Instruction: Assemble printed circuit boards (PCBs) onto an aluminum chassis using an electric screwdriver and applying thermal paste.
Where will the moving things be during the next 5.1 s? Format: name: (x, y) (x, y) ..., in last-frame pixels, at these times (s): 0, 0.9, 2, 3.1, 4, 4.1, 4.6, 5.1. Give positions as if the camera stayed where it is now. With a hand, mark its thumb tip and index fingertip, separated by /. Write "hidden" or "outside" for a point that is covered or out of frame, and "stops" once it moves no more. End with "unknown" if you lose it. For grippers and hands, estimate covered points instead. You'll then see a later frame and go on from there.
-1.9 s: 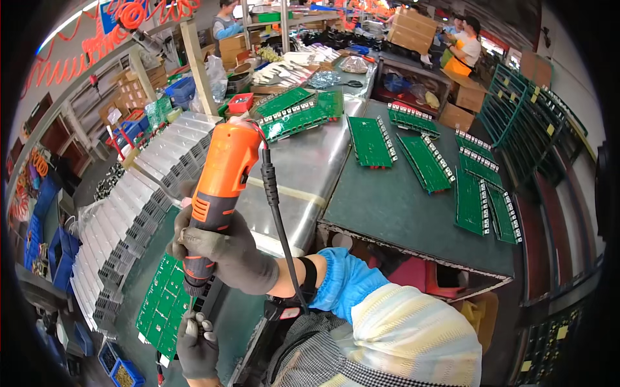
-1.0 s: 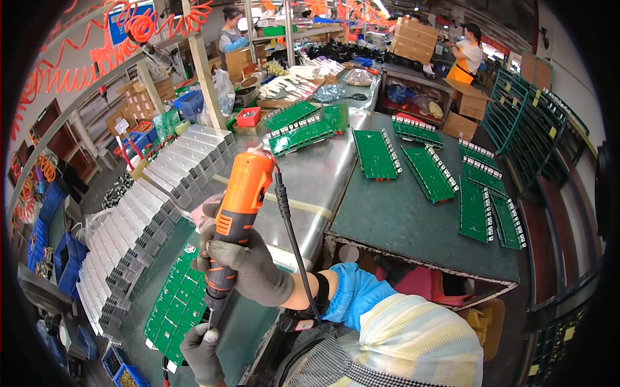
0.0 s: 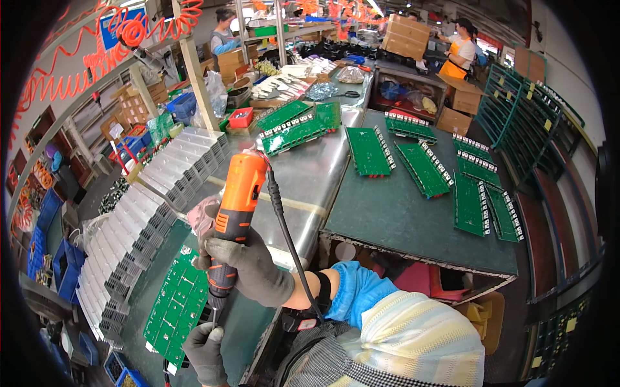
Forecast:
orange electric screwdriver: (233, 221) (219, 226) (218, 234) (154, 245) (102, 269) (100, 263) (169, 287) (189, 274)
left hand: (219, 329)/(213, 327) (222, 339)/(218, 337) (227, 340)/(223, 339) (190, 364)/(169, 364) (177, 384)/(171, 377) outside/(171, 381) (203, 357)/(212, 356) (218, 355)/(223, 348)
right hand: (213, 245)/(207, 212) (199, 254)/(195, 232) (201, 265)/(194, 259) (144, 265)/(134, 227) (115, 309)/(101, 269) (116, 308)/(101, 267) (169, 328)/(153, 299) (184, 312)/(168, 272)

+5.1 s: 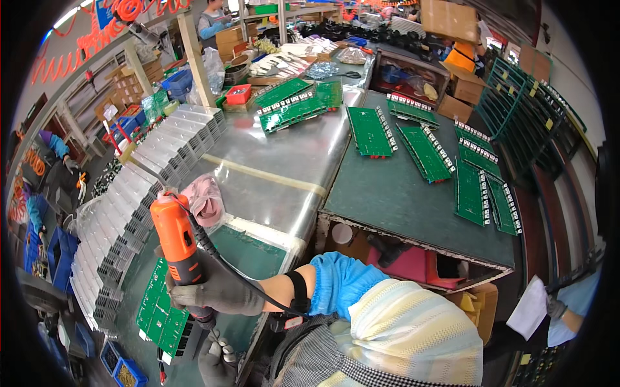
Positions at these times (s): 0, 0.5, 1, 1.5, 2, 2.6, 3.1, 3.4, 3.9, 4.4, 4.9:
orange electric screwdriver: (182, 257) (187, 248) (186, 249) (178, 257) (176, 271) (185, 260) (192, 253) (195, 249) (186, 256) (170, 275) (125, 295)
left hand: (213, 341)/(218, 334) (211, 337)/(216, 328) (204, 342)/(209, 335) (203, 345)/(209, 341) (225, 350)/(218, 350) (233, 343)/(220, 344) (231, 340)/(221, 340) (229, 340)/(219, 340) (229, 345)/(218, 348) (225, 346)/(216, 348) (201, 356)/(181, 354)
right hand: (177, 300)/(160, 256) (177, 292)/(162, 246) (177, 291)/(162, 247) (171, 299)/(154, 255) (170, 312)/(152, 269) (178, 297)/(168, 268) (180, 289)/(171, 252) (182, 285)/(173, 247) (173, 291)/(168, 255) (162, 292)/(157, 269) (114, 306)/(102, 271)

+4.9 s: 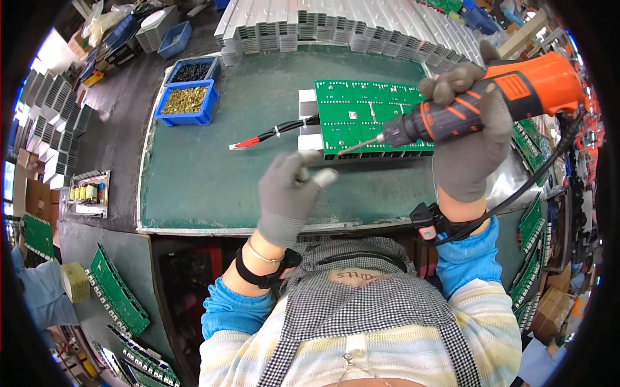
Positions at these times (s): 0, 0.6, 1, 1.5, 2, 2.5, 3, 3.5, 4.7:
orange electric screwdriver: (489, 102) (472, 77) outside (482, 59) (522, 151) (519, 157) (513, 154) (535, 144) (477, 136)
green circuit board with aluminum heat sinks: (378, 118) (378, 118) (378, 118) (378, 118) (378, 118) (378, 118) (378, 118) (378, 118) (390, 122)
left hand: (335, 182)/(317, 156) (338, 160)/(311, 132) (297, 154)/(294, 135) (299, 168)/(302, 166) (361, 187)/(348, 177) (390, 197)/(375, 188) (398, 212)/(389, 202) (367, 176)/(346, 114) (305, 138)/(307, 89)
right hand: (485, 90)/(465, 47) (436, 62)/(443, 13) (339, 23)/(328, 24) (459, 109)/(447, 14) (515, 167)/(509, 109) (520, 162)/(508, 130) (507, 160)/(497, 144) (555, 142)/(539, 133) (498, 127)/(474, 112)

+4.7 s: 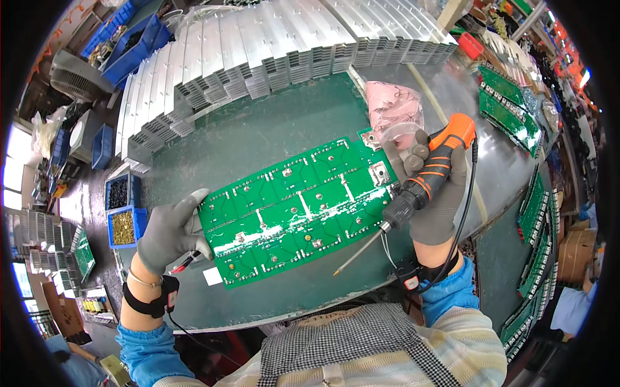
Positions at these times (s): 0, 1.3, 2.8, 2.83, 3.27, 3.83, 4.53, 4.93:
orange electric screwdriver: (432, 172) (525, 126) (495, 91) (504, 122) (478, 358) (455, 284) (274, 122) (260, 123)
green circuit board with aluminum heat sinks: (295, 211) (294, 208) (294, 208) (294, 208) (294, 208) (294, 208) (288, 211) (278, 219)
left hand: (215, 257)/(203, 195) (184, 240)/(172, 199) (204, 271)/(220, 260) (212, 268)/(232, 259) (244, 262)/(267, 263) (238, 267)/(256, 257) (249, 282)/(191, 207) (212, 239)/(182, 189)
right hand: (464, 148)/(423, 136) (544, 118)/(510, 88) (456, 79)/(427, 74) (483, 115)/(445, 103) unknown

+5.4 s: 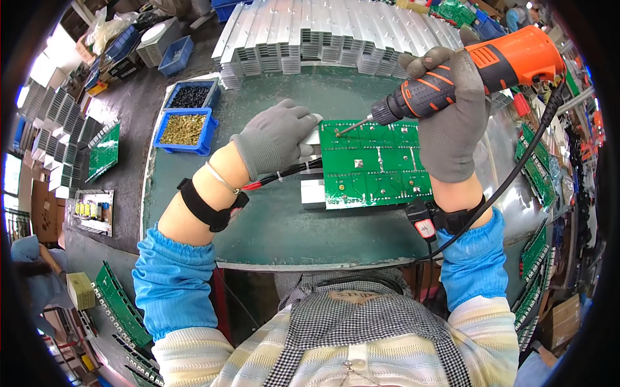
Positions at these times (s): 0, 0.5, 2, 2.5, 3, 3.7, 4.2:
orange electric screwdriver: (470, 75) (385, 28) (534, 156) (542, 156) (522, 99) (462, 32) (483, 38)
left hand: (314, 151)/(315, 120) (281, 139)/(281, 123) (334, 189)/(343, 173) (361, 201)/(342, 156) (310, 194)/(275, 129) (246, 150)/(248, 140) (219, 156)/(219, 144)
right hand: (458, 58)/(455, 30) (355, 45)/(343, 43) (568, 157)/(539, 84) (547, 146)/(523, 131) (506, 84)/(502, 76) (451, 48)/(457, 38) (456, 58)/(450, 52)

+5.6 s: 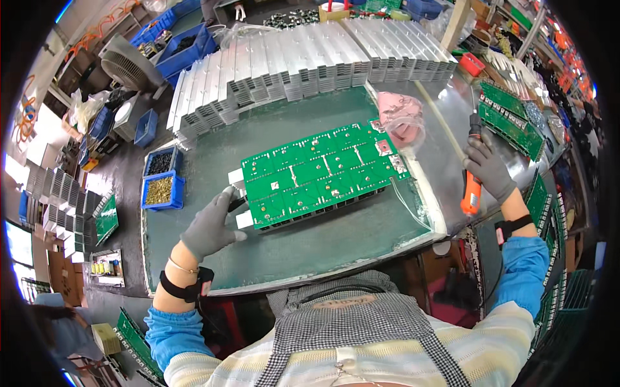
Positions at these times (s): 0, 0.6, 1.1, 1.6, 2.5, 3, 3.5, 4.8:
orange electric screwdriver: (474, 166) (462, 161) (462, 161) (462, 161) (462, 161) (462, 161) (462, 161) hidden
green circuit board with aluminum heat sinks: (318, 174) (318, 174) (313, 175) (300, 202) (297, 183) (299, 168) (291, 176) (298, 224)
left hand: (240, 236)/(228, 188) (256, 241)/(236, 181) (246, 224)/(246, 189) (201, 197)/(244, 240) (256, 247)/(216, 201) (259, 234)/(241, 189) (249, 241)/(244, 196) (238, 208)/(246, 210)
right hand: (473, 169)/(469, 163) (406, 149)/(396, 139) (386, 142)/(379, 132) (367, 174)/(361, 163) (397, 183)/(387, 158) (384, 161)/(370, 137) (367, 166)/(361, 153) (330, 27)/(333, 26)

